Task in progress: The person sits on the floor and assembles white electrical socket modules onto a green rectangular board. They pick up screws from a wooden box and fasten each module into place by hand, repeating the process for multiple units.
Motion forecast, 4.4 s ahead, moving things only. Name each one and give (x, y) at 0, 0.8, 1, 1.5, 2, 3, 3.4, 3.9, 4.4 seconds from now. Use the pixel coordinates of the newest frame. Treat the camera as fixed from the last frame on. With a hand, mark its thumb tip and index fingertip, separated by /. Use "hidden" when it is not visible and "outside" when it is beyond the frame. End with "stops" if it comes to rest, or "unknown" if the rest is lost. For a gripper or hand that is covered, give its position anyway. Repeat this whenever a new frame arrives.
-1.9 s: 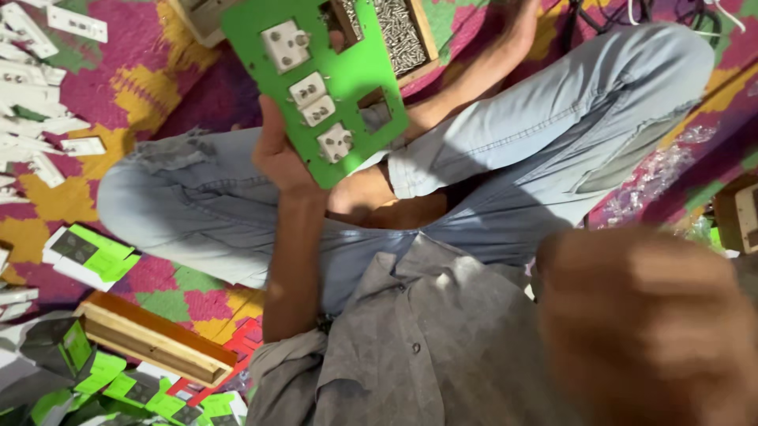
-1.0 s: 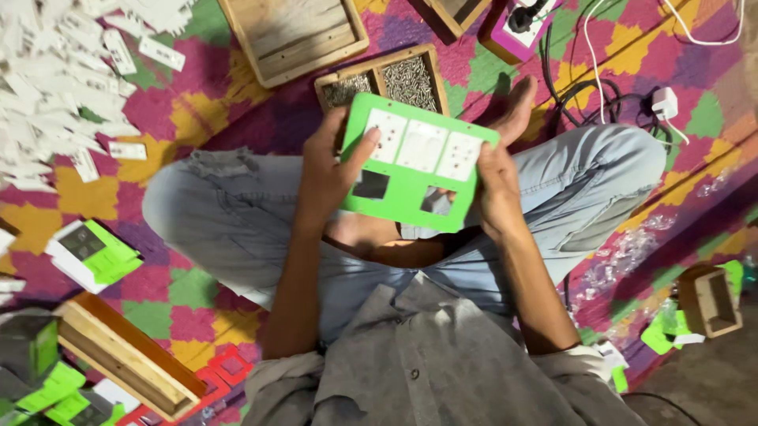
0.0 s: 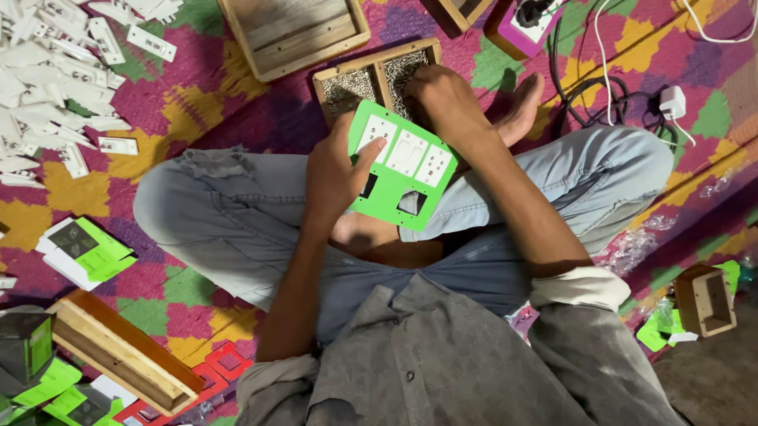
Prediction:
green rectangular socket board: (398, 166) (400, 165) (401, 166) (397, 166) (397, 166) (405, 162) (398, 168) (398, 169) (299, 148)
small metal screw: hidden hidden hidden (419, 88) (392, 124) hidden hidden hidden hidden
left hand: (381, 141)/(366, 114) (385, 141)/(370, 115) (385, 142)/(369, 116) (384, 143)/(369, 118) (385, 142)/(370, 119) (426, 176)/(381, 100) (453, 207)/(385, 115) (452, 208)/(384, 115) (310, 155)/(307, 84)
right hand: (419, 109)/(411, 98) (421, 96)/(430, 91) (419, 83)/(417, 80) (425, 83)/(428, 88) (406, 120)/(399, 116) (403, 112)/(403, 114) (403, 114)/(405, 116) (404, 113)/(401, 114) (409, 66)/(394, 75)

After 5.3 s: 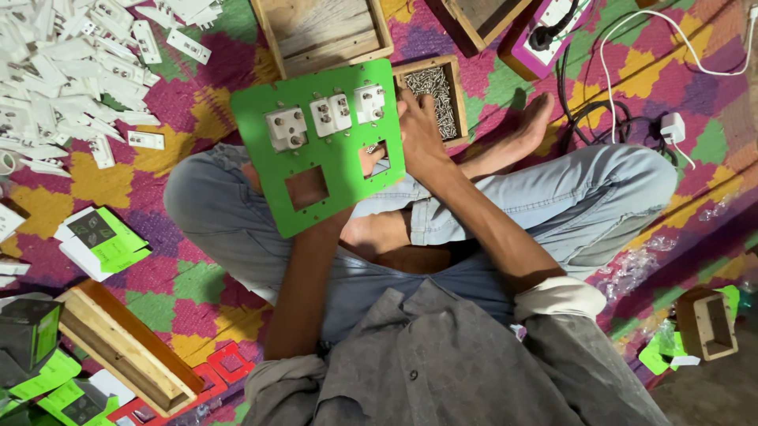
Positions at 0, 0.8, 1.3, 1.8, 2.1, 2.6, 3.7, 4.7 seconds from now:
green rectangular socket board: (322, 144) (327, 152) (363, 158) (382, 164) (377, 163) (380, 166) (387, 164) (360, 153)
left hand: (241, 170)/(294, 101) (258, 176)/(336, 102) (314, 183)/(381, 118) (351, 193)/(387, 123) (346, 191)/(386, 132) (350, 192)/(384, 127) (368, 200)/(394, 105) (290, 147)/(357, 101)
right hand: (385, 129)/(387, 119) (413, 106)/(412, 102) (419, 109)/(422, 97) (421, 110)/(421, 107) (419, 113)/(420, 108) (417, 114)/(419, 108) stops

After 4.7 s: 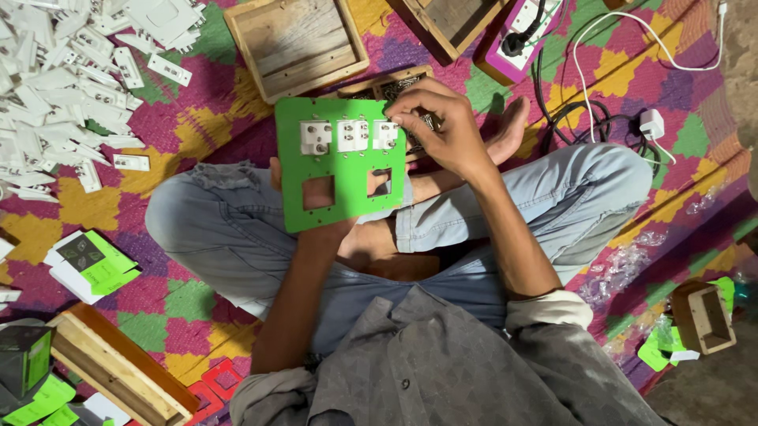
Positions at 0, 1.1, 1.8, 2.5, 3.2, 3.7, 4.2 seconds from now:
left hand: (269, 161)/(335, 110) (258, 158)/(338, 114) (246, 159)/(336, 102) (281, 157)/(327, 104) (258, 156)/(325, 101) (257, 158)/(333, 109) (250, 158)/(330, 105)
right hand: (396, 119)/(392, 110) (399, 121)/(396, 112) (400, 133)/(394, 114) (403, 135)/(404, 112) stops

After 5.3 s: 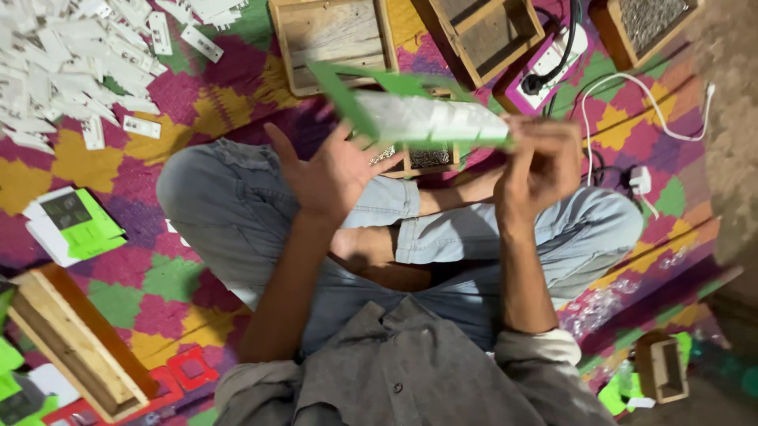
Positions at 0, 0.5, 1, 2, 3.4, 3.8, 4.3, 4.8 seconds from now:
green rectangular socket board: (412, 106) (394, 158) (437, 163) (417, 173) (412, 173) (323, 94) (346, 111) (369, 130)
white switch module: hidden hidden hidden (428, 175) (376, 155) (265, 109) (300, 113) (332, 125)
left hand: (265, 128)/(366, 104) (367, 145)/(392, 142) (387, 158)/(401, 154) (364, 144)/(400, 150) (375, 160)/(377, 147) (264, 107)/(259, 90) (300, 116)/(296, 99) (335, 128)/(332, 113)
right hand: (510, 130)/(512, 139) (430, 173)/(430, 171) (164, 77)/(134, 42) (422, 189)/(428, 168) (423, 169)/(429, 162) (420, 156)/(421, 138) (415, 151)/(415, 143) (462, 128)/(466, 123)

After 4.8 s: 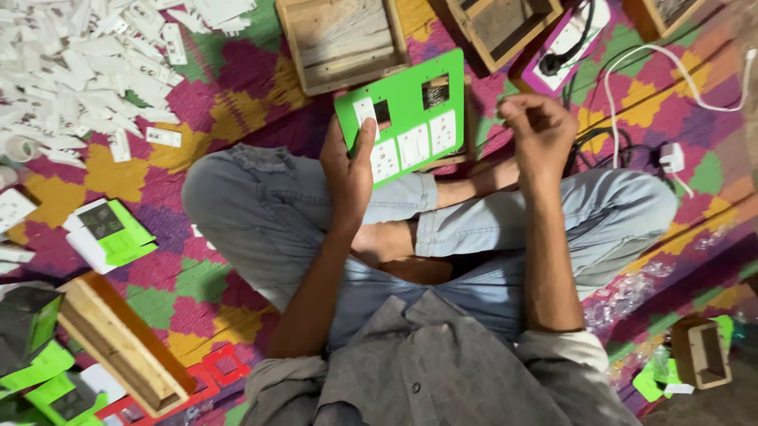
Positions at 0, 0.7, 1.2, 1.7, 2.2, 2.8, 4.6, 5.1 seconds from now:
green rectangular socket board: (403, 118) (409, 133) (408, 132) (433, 146) (427, 149) (411, 171) hidden hidden
white switch module: (366, 118) (387, 121) (391, 125) (406, 117) (400, 117) hidden hidden hidden
small metal screw: (500, 106) (390, 111) hidden hidden hidden hidden hidden hidden
left hand: (370, 121)/(364, 107) (390, 127)/(382, 113) (396, 131)/(385, 110) (457, 188)/(389, 93) (467, 189)/(401, 106) (449, 211)/(376, 110) unknown
right hand: (499, 102)/(502, 98) (397, 116)/(399, 107) (402, 117)/(410, 103) (414, 104)/(444, 96) (420, 103)/(439, 98) (378, 129)/(388, 100) (585, 198)/(585, 196) unknown

